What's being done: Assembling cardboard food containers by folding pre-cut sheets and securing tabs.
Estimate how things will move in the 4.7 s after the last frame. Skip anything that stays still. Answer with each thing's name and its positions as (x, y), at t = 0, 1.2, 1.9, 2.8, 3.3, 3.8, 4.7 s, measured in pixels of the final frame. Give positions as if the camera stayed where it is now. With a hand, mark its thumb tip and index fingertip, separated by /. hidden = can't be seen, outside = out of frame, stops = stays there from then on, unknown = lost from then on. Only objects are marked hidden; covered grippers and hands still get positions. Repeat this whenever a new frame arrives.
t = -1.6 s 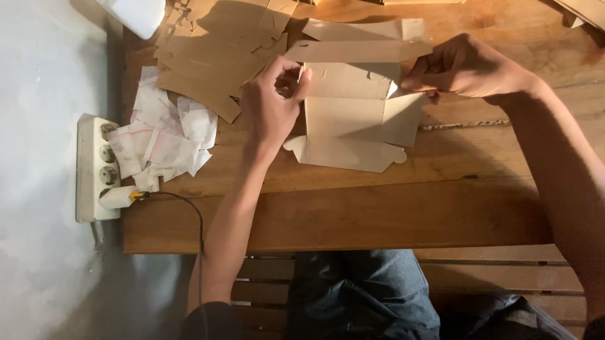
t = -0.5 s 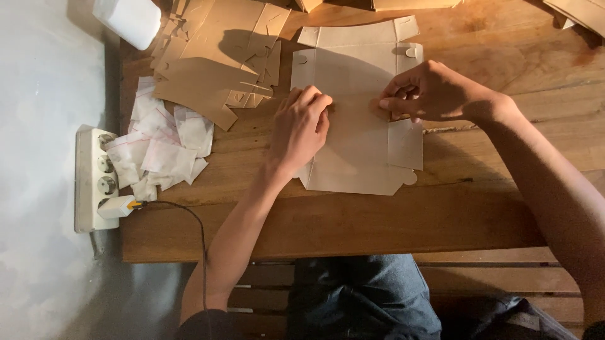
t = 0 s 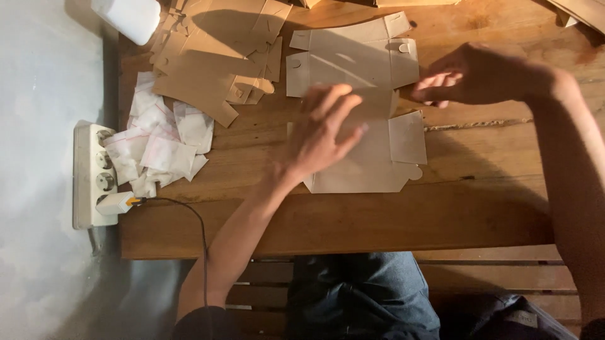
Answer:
die-cut cardboard box blank, brown with a pale inner side: (353, 104) (349, 106) (349, 107) (345, 106) (350, 105) (350, 107) (316, 94)
left hand: (363, 128)/(354, 102) (373, 142)/(370, 96) (372, 146)/(367, 96) (376, 139)/(354, 100) (304, 93)/(273, 69) (298, 75)/(283, 59) (342, 99)/(342, 92)
right hand: (421, 98)/(417, 97) (405, 79)/(393, 72) (399, 105)/(391, 93) (381, 123)/(372, 65) (380, 124)/(373, 65) (383, 124)/(372, 66) (371, 109)/(362, 65)

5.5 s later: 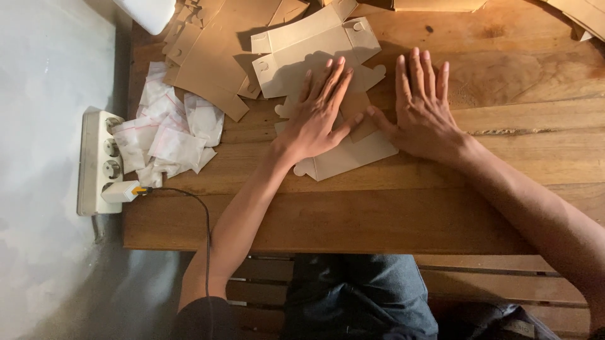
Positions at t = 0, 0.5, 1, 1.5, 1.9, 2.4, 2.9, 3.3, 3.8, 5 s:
left hand: (359, 118)/(346, 67) (369, 127)/(356, 75) (370, 125)/(356, 72) (367, 124)/(354, 73) (369, 125)/(355, 74) (369, 126)/(357, 72) (366, 123)/(357, 74) (368, 123)/(353, 74) (368, 124)/(359, 72) (368, 122)/(358, 72)
right hand: (372, 111)/(405, 55) (375, 104)/(406, 48) (389, 137)/(400, 55) (373, 106)/(404, 46) (378, 122)/(395, 49) (383, 140)/(392, 55) (373, 106)/(401, 45) (375, 110)/(396, 47) (383, 139)/(393, 54) (378, 129)/(401, 46)

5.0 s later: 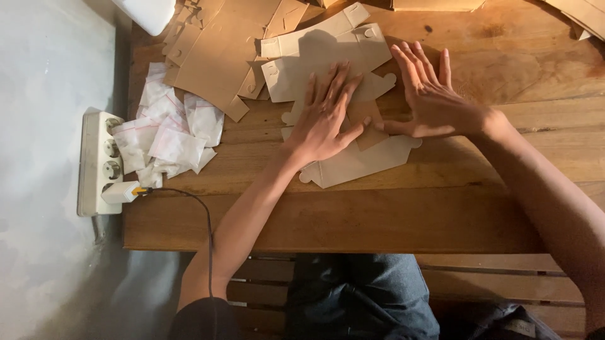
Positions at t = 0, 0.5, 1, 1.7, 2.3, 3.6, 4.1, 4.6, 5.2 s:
die-cut cardboard box blank, brown with a pale inner side: (337, 100) (337, 101) (336, 100) (337, 101) (331, 101) (326, 109) stops
left hand: (367, 122)/(358, 72) (366, 122)/(357, 73) (367, 121)/(357, 73) (366, 122)/(356, 73) (361, 130)/(352, 73) (342, 150)/(332, 66) (341, 149)/(330, 66) (340, 148)/(329, 67) (279, 121)/(260, 129)
right hand: (378, 129)/(399, 46) (380, 136)/(397, 47) (375, 105)/(401, 43) (382, 136)/(392, 51) (374, 150)/(364, 66) (361, 146)/(342, 81) (361, 160)/(340, 82) (359, 119)/(344, 81) (359, 146)/(348, 80)

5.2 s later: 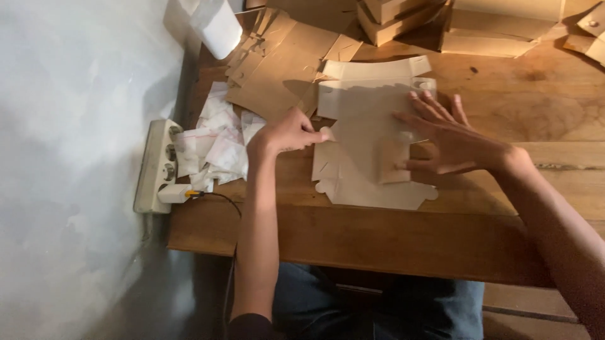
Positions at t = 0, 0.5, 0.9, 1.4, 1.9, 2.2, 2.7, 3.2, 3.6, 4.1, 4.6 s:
left hand: (325, 141)/(305, 146) (332, 143)/(316, 140) (352, 144)/(360, 128) (348, 154)/(351, 119) (345, 173)/(352, 118) (347, 156)/(352, 116) (348, 144)/(355, 120) (347, 172)/(354, 115) (349, 161)/(355, 114) (347, 140)/(353, 118) (349, 161)/(353, 115)
right hand: (401, 170)/(394, 109) (404, 153)/(386, 112) (397, 152)/(382, 117) (392, 154)/(376, 131) stops

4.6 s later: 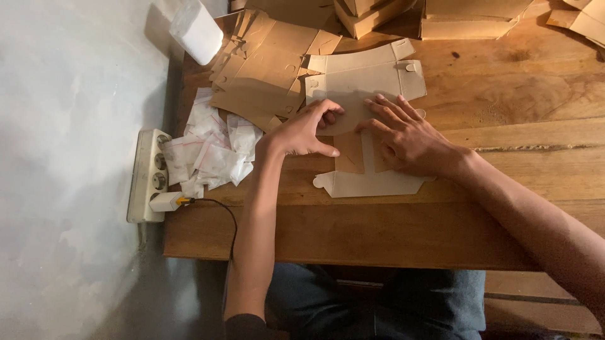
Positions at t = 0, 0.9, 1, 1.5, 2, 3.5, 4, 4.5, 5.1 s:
die-cut cardboard box blank, brown with a pale inner side: (366, 120) (365, 120) (365, 120) (365, 120) (365, 121) (365, 119) (365, 119) (365, 121) (369, 85)
left hand: (337, 157)/(338, 111) (335, 144)/(338, 110) (335, 141)/(340, 111) (337, 144)/(340, 110) (337, 164)/(338, 108) (338, 157)/(339, 107) (336, 170)/(340, 105) (333, 150)/(337, 119) (322, 113)/(324, 107)
right hand: (378, 147)/(360, 121) (378, 147)/(360, 122) (378, 147)/(361, 122) (379, 147)/(360, 122) (380, 146)/(360, 124) (378, 145)/(361, 123) (379, 146)/(361, 124) (404, 139)/(387, 114) (442, 101)/(438, 103)

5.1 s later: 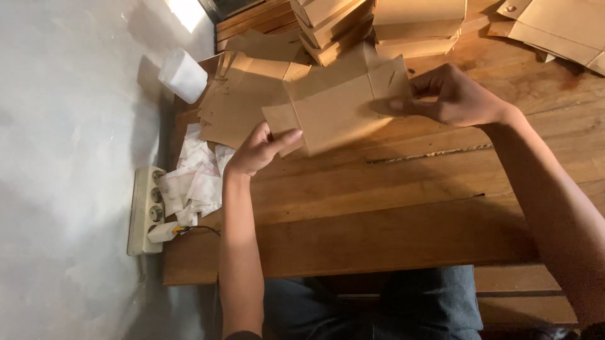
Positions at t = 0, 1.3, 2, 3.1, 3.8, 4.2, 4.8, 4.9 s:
die-cut cardboard box blank, brown with a pale inner side: (336, 106) (352, 165) (346, 183) stops
left hand: (298, 135)/(300, 130) (368, 152)/(365, 128) (367, 148)/(365, 134) stops
right hand: (399, 113)/(398, 115) (393, 134)/(376, 98) (381, 169)/(373, 99) (383, 171)/(374, 97) (384, 144)/(379, 85) (383, 148)/(381, 86) (378, 177)/(368, 104) (378, 177)/(367, 105)

